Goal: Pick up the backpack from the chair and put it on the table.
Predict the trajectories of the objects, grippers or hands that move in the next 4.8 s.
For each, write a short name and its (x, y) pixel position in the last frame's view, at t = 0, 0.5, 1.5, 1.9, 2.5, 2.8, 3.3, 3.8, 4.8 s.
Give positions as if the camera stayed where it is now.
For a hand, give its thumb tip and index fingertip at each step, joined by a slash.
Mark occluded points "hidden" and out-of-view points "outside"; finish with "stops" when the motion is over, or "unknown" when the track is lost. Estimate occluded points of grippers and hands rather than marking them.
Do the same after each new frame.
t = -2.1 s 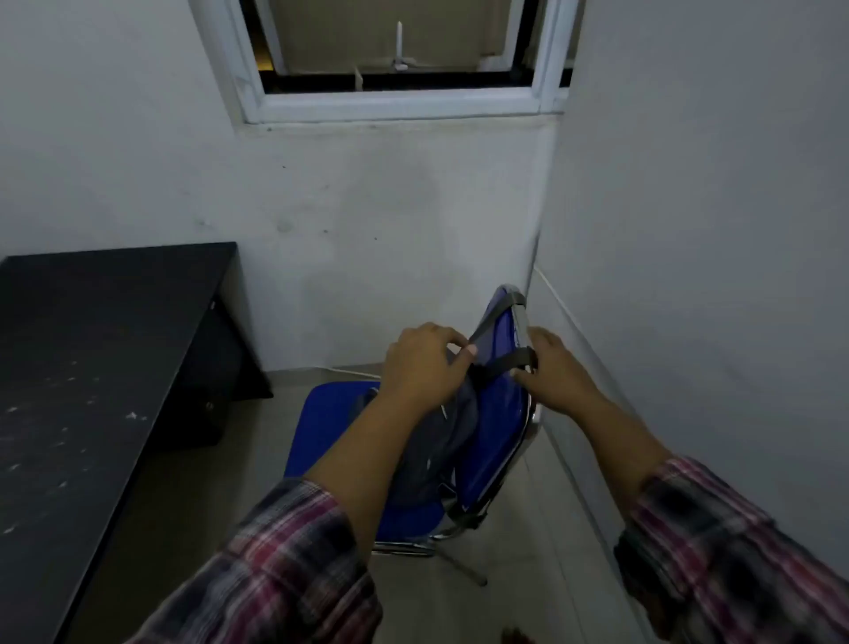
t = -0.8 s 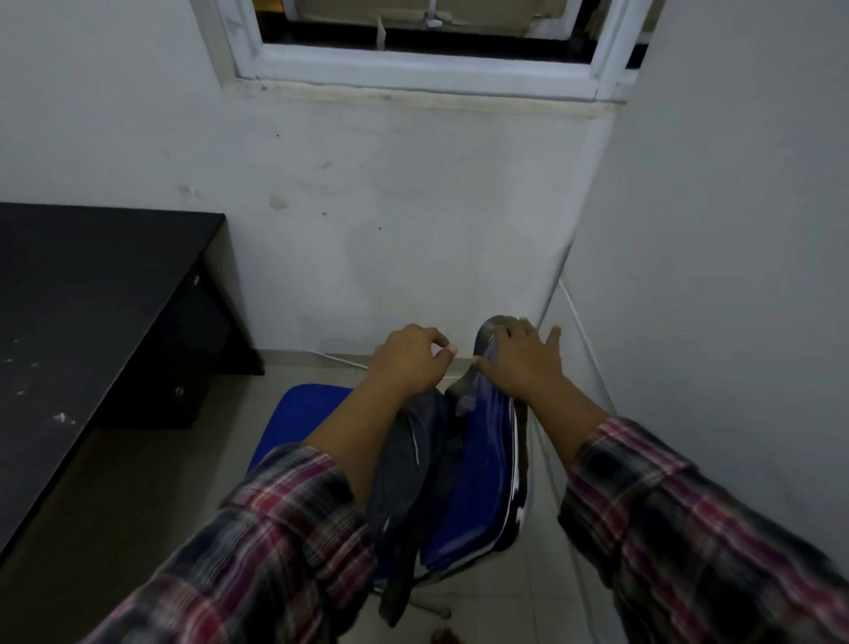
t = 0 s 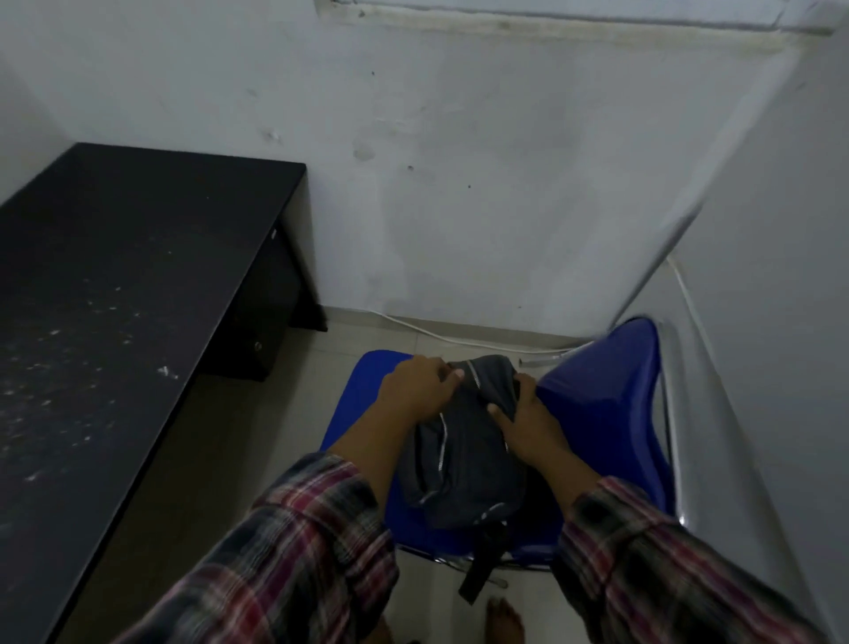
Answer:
dark gray backpack: (464, 445) (410, 436) (144, 185) (91, 111) (37, 76) (85, 106) (158, 154) (161, 158) (165, 160)
left hand: (461, 371)/(445, 377) (382, 365)/(373, 372) (115, 263)/(212, 295) (66, 195)/(165, 237) (22, 149)/(77, 185) (45, 170)/(39, 191) (57, 149)/(63, 192) (78, 177)/(79, 205) (177, 142)/(175, 160)
right hand: (485, 402)/(511, 373) (445, 345)/(443, 332) outside outside outside (129, 34)/(129, 32) (266, 157)/(267, 158) (239, 153)/(271, 157) (250, 159)/(278, 140)

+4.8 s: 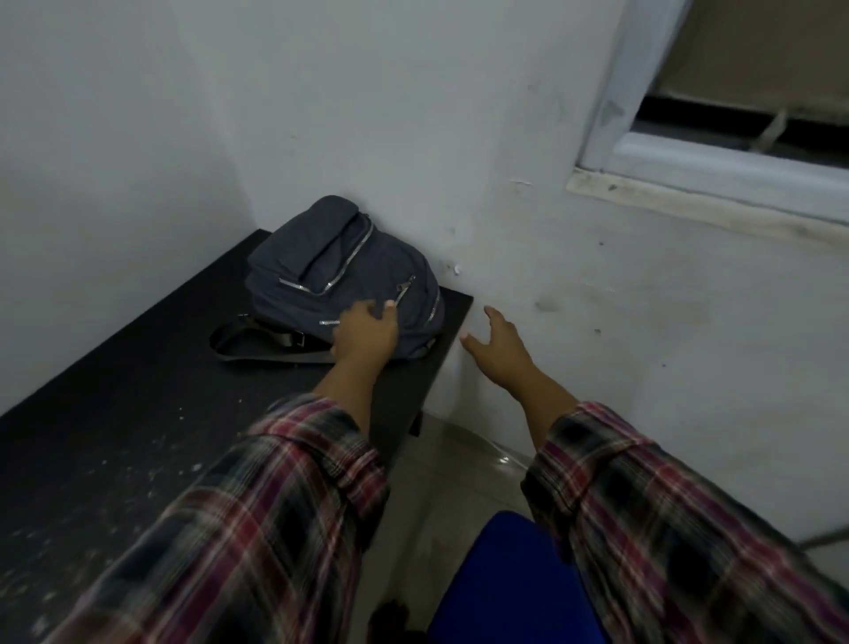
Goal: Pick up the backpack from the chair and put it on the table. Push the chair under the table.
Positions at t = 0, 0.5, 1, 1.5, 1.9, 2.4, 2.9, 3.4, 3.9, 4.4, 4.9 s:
blue chair with metal frame: (511, 591) (511, 591) outside outside outside outside outside outside outside outside outside
left hand: (389, 302)/(372, 309) (600, 507)/(565, 476) outside outside outside outside unknown
right hand: (460, 333)/(488, 307) (635, 494)/(643, 467) outside outside outside outside outside outside outside outside outside

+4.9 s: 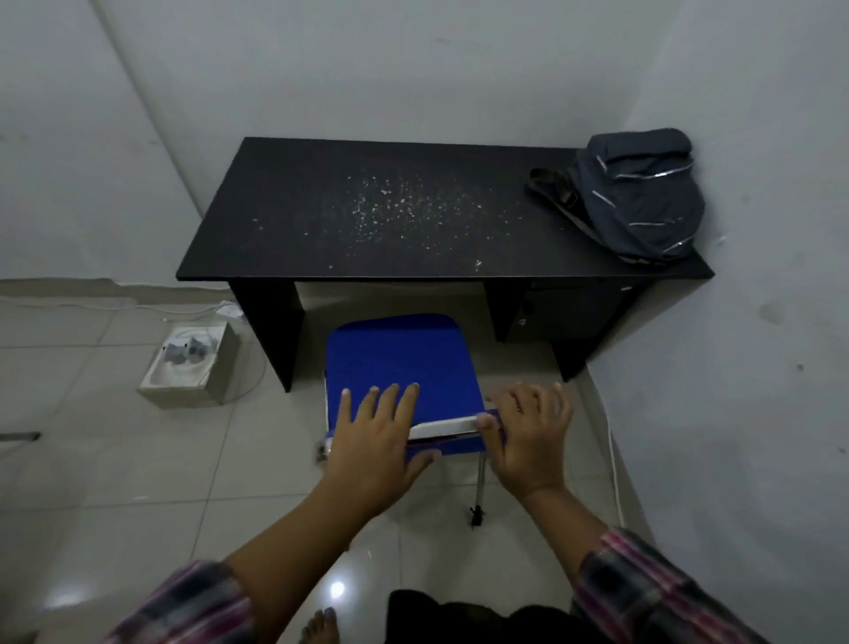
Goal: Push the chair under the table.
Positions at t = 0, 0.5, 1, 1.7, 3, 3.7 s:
blue chair with metal frame: (409, 396) (412, 332) (402, 304) (423, 293) (415, 280) (412, 293)
left hand: (439, 441)/(407, 388) (418, 357)/(392, 334) (402, 288)/(382, 273) (413, 260)/(386, 266) (389, 252)/(370, 256) (389, 264)/(374, 260)
right hand: (491, 403)/(495, 400) (453, 333)/(466, 343) (432, 273)/(447, 288) (457, 258)/(478, 263) (443, 250)/(461, 248) (444, 262)/(462, 261)

